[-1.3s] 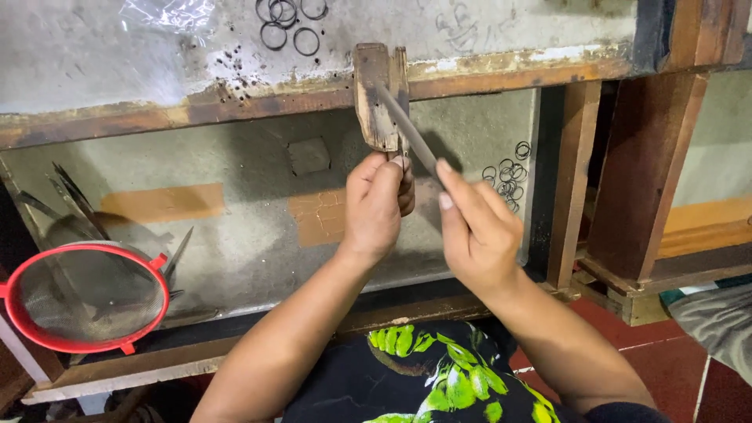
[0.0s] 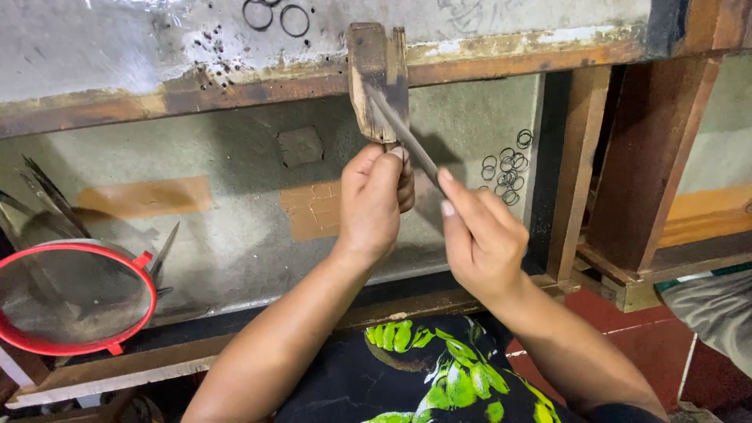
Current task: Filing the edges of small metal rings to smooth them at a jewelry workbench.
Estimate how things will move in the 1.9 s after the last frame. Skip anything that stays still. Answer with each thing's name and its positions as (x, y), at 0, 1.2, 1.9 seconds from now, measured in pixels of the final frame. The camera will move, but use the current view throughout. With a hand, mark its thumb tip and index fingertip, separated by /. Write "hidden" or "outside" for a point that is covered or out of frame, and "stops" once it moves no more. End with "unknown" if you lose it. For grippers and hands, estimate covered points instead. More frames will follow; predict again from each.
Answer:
right hand: (457, 202)/(442, 174) (456, 207)/(444, 182) (447, 190)/(434, 166)

